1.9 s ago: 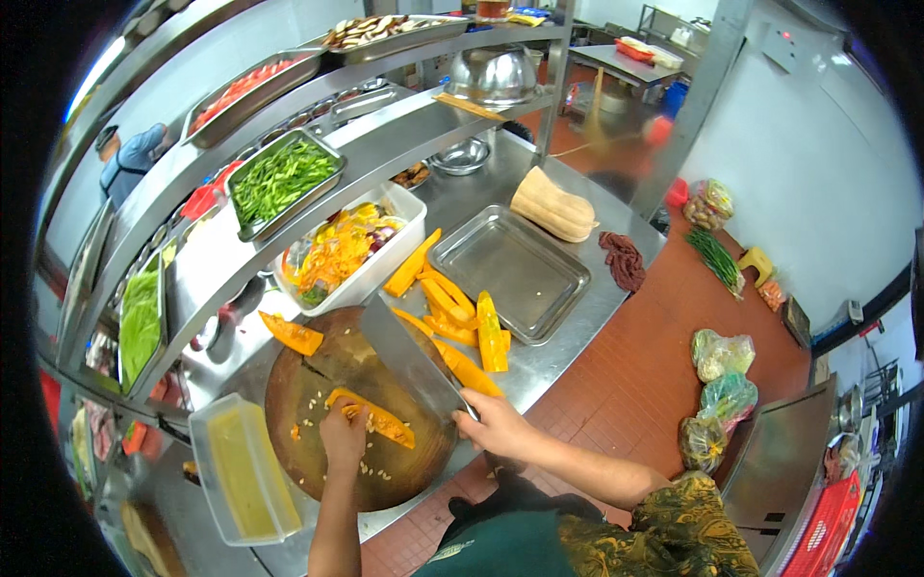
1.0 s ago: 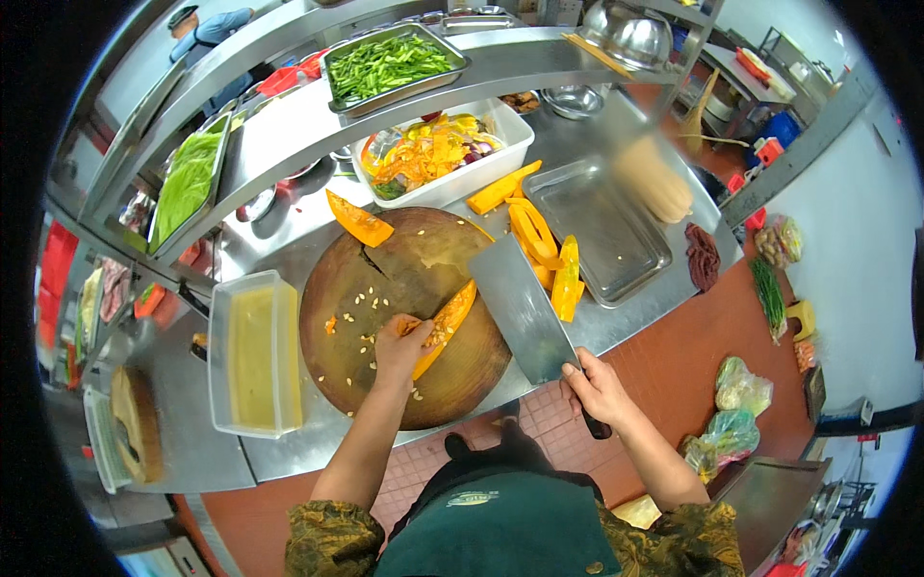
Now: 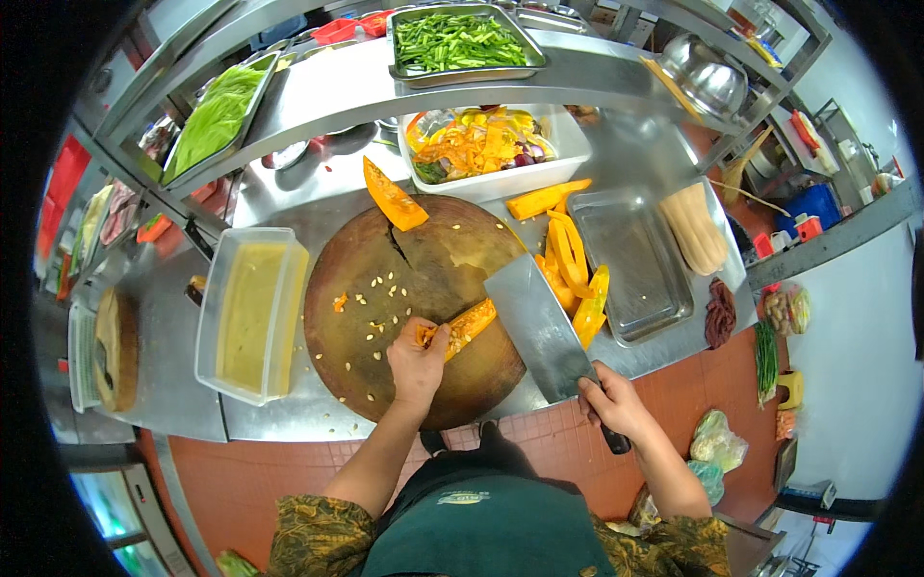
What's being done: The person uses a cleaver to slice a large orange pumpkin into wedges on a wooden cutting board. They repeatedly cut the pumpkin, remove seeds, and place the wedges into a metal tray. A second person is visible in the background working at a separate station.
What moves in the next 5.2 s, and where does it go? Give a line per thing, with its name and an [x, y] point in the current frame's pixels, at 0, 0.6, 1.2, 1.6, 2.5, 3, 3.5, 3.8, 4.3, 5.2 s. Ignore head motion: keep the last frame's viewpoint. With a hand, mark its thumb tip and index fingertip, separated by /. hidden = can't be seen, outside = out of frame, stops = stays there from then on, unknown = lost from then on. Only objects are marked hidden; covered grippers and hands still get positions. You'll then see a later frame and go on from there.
steel cleaver with black handle: [539, 327] [549, 309] hidden hidden hidden hidden hidden hidden hidden [548, 300]
long orange pumpkin wedge: [461, 330] [484, 320] hidden hidden hidden hidden hidden hidden hidden [470, 323]
left hand: [444, 325]/[433, 331] [471, 321]/[460, 324] [472, 292]/[464, 288] [470, 276]/[462, 273] [471, 277]/[464, 274] [475, 275]/[467, 271] [473, 272]/[465, 269] [473, 276]/[466, 272] [484, 292]/[471, 291] [461, 335]/[449, 324]
right hand: [581, 382]/[581, 387] [594, 360]/[588, 354] [457, 340]/[452, 330] [414, 368]/[411, 357] [400, 373]/[399, 366] [400, 371]/[400, 365] [402, 369]/[401, 365] [406, 365]/[405, 361] [423, 352]/[423, 349] [599, 344]/[594, 343]

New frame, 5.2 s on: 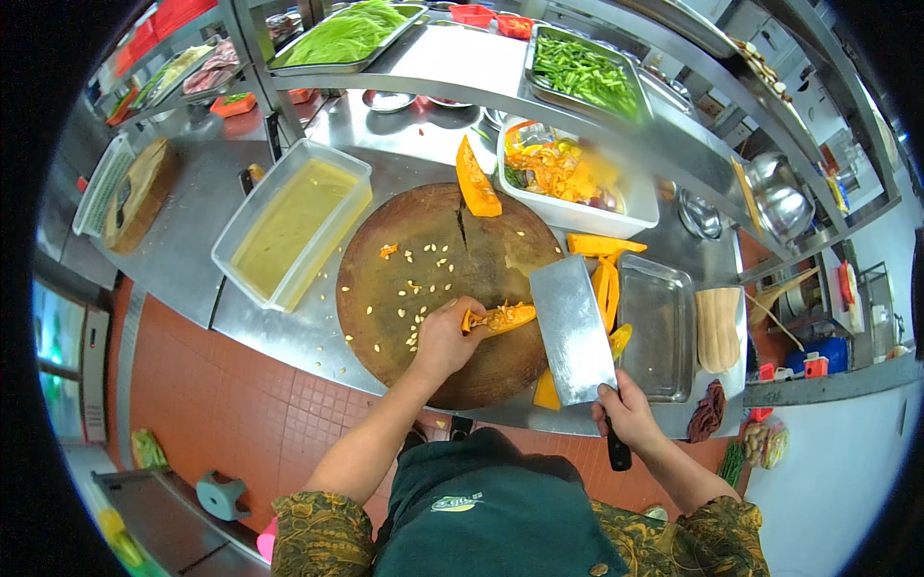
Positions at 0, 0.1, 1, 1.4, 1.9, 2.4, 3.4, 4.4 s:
steel cleaver with black handle: [573, 330] [573, 332] [562, 328] [562, 334] [550, 332] [546, 332] [527, 326] [504, 317]
long orange pumpkin wedge: [497, 320] [499, 320] [498, 317] [497, 318] [494, 318] [492, 319] [488, 320] [471, 326]
right hand: [601, 388]/[596, 385] [602, 390]/[598, 389] [587, 379]/[583, 373] [589, 387]/[584, 381] [581, 378]/[576, 381] [577, 375]/[570, 379] [556, 372]/[555, 380] [527, 370]/[527, 373]

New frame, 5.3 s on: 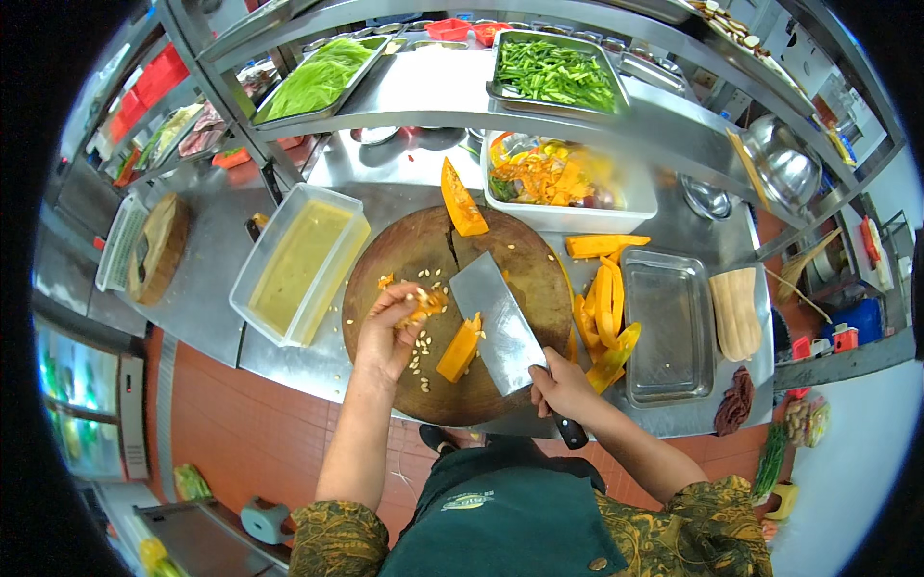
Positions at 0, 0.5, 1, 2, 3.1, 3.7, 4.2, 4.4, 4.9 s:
steel cleaver with black handle: [498, 323] [499, 324] [502, 326] [556, 313] [569, 346] [573, 362] [572, 361] [570, 358] [595, 361]
long orange pumpkin wedge: [462, 346] [481, 332] [482, 327] [476, 328] [495, 317] [477, 327] [465, 329] [468, 327] [472, 290]
clump of seedy pumpkin pulp: [420, 306] hidden hidden [477, 257] hidden hidden hidden hidden hidden
left hand: [410, 300]/[411, 287] [479, 337]/[476, 317] [479, 336]/[481, 324] [486, 232]/[481, 225] [499, 337]/[504, 297] [512, 305]/[514, 285] [437, 286]/[438, 271] [446, 326]/[452, 296] [475, 322]/[467, 294]
right hand: [530, 370]/[535, 372] [528, 372]/[531, 374] [527, 370]/[532, 374] [575, 373]/[572, 377] [584, 398]/[580, 391] [583, 416]/[580, 410] [582, 416]/[578, 409] [580, 412]/[574, 409] [599, 418]/[596, 415]

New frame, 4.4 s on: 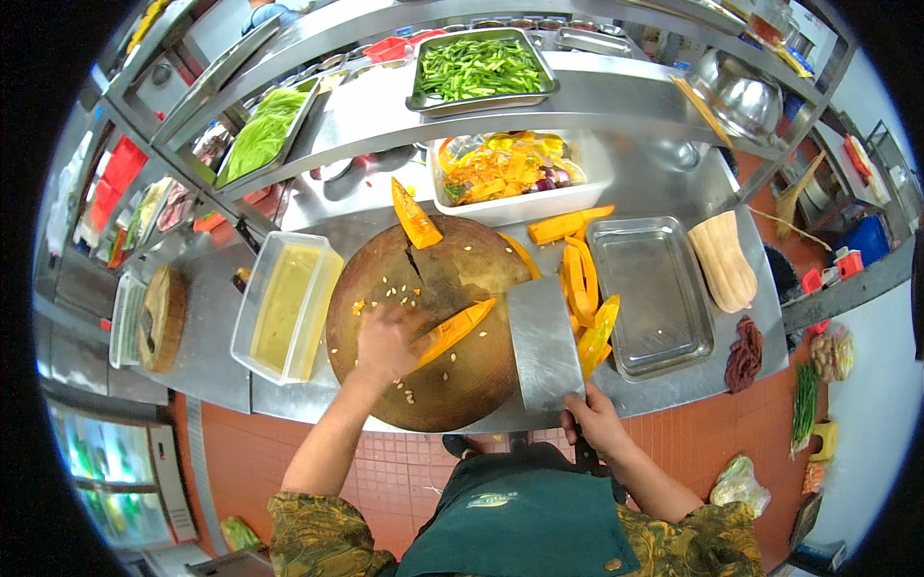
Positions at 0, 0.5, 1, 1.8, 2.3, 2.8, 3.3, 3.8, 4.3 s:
steel cleaver with black handle: [546, 345] [571, 343] [628, 345] [542, 346] [520, 339] [518, 340] [518, 337] [508, 329] [505, 330]
long orange pumpkin wedge: [446, 335] [448, 298] [548, 273] stops
pointed orange pumpkin wedge: [414, 218] [414, 218] [405, 199] [431, 304] [441, 331] [447, 333] [449, 333] [447, 332] [438, 339]
left hand: [420, 338]/[420, 308] [446, 329]/[435, 303] [446, 214]/[416, 195] [407, 297]/[399, 289] [448, 347]/[444, 316] [450, 347]/[450, 316] [450, 347]/[450, 316] [453, 346]/[453, 316] [415, 354]/[416, 328]
right hand: [566, 397]/[561, 395] [587, 400]/[583, 398] [634, 402]/[632, 400] [560, 401]/[556, 400] [544, 388]/[540, 393] [546, 388]/[545, 394] [547, 385]/[546, 392] [537, 376]/[537, 380] [536, 374]/[535, 379]

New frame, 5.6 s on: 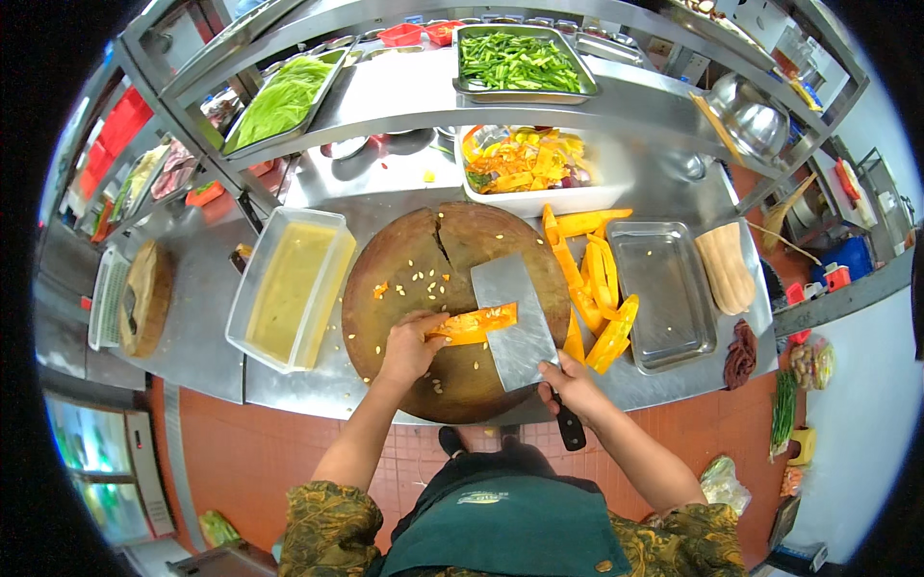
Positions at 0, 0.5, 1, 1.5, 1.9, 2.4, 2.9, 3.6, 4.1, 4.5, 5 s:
steel cleaver with black handle: [515, 323] [499, 315] [453, 310] [534, 301] [566, 350] [559, 342] [567, 330] [559, 329] [554, 326] [549, 324] [539, 325]
pointed orange pumpkin wedge: [468, 326] [463, 323] [472, 319] [474, 320] [492, 320] [488, 324] stops
left hand: [441, 341]/[443, 314] [441, 341]/[444, 316] [470, 341]/[453, 319] [467, 316]/[457, 307] [470, 327]/[457, 319] [471, 332]/[459, 323] stops
right hand: [538, 364]/[537, 369] [520, 356]/[516, 360] [504, 369]/[510, 358] [553, 360]/[547, 358] [584, 415]/[581, 414] [584, 403]/[589, 409] [597, 391]/[601, 396] [591, 378]/[589, 385] [586, 373]/[587, 381] [580, 368]/[578, 375] [571, 365]/[570, 374]

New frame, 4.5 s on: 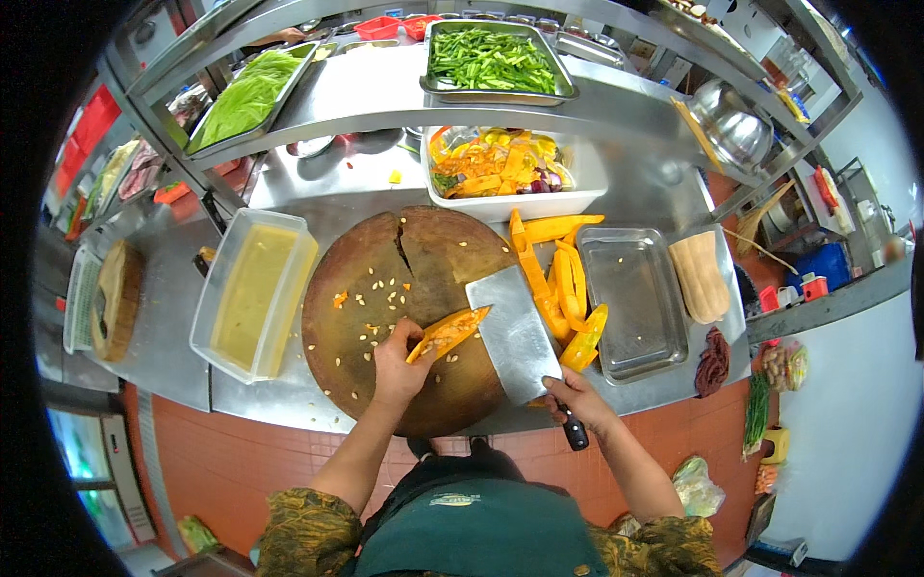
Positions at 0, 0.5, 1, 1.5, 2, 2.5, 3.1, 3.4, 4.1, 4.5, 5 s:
steel cleaver with black handle: [514, 335] [504, 335] [492, 339] [484, 339] [465, 334] [471, 333] [455, 317] [468, 315] [584, 357] [589, 345] [619, 348]
pointed orange pumpkin wedge: [449, 335] [446, 335] [444, 335] [442, 336] [421, 344] [431, 337] [426, 333] [426, 333] [426, 333] [432, 317] [536, 271]
strip of seedy pumpkin pulp: hidden hidden hidden hidden [408, 321] [412, 317] [395, 316] [382, 292] hidden hidden hidden
left hand: [431, 345]/[419, 337] [431, 344]/[417, 338] [430, 343]/[418, 337] [431, 344]/[419, 336] [419, 333]/[414, 327] [423, 335]/[416, 329] [398, 319]/[390, 311] [386, 296]/[382, 285] [454, 233]/[440, 197] [435, 347]/[431, 290] [545, 283]/[526, 232]
right hand: [546, 379]/[544, 387] [537, 377]/[536, 386] [523, 380]/[522, 389] [509, 383]/[504, 387] [486, 378]/[483, 383] [487, 379]/[483, 384] [472, 371]/[478, 371] [480, 374]/[483, 374] [586, 413]/[581, 410] [594, 401]/[589, 398] [620, 401]/[615, 397]

